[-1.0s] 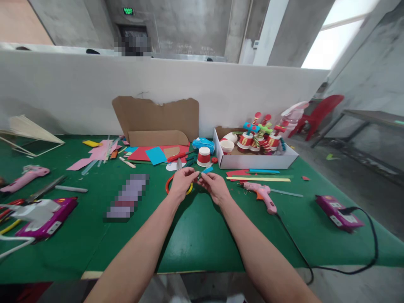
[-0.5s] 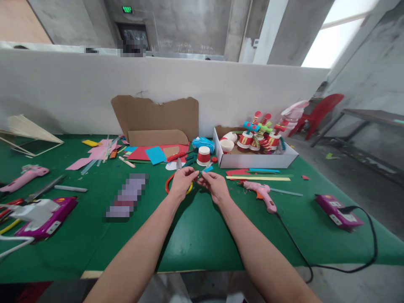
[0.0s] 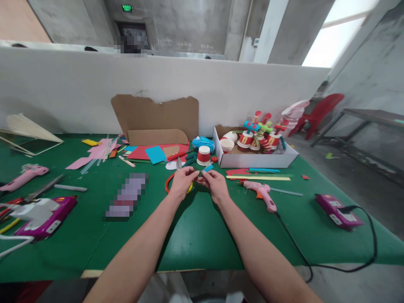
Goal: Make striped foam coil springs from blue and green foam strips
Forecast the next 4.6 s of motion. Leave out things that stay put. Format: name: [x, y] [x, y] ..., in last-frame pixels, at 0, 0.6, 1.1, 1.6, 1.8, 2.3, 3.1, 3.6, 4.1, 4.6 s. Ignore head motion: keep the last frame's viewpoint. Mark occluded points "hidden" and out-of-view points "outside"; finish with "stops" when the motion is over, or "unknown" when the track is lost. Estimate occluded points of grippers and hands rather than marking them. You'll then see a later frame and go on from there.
blue foam coil: [208, 168] [208, 170] [209, 170] [210, 172] [210, 172] [208, 171] [201, 174] [194, 172] stops

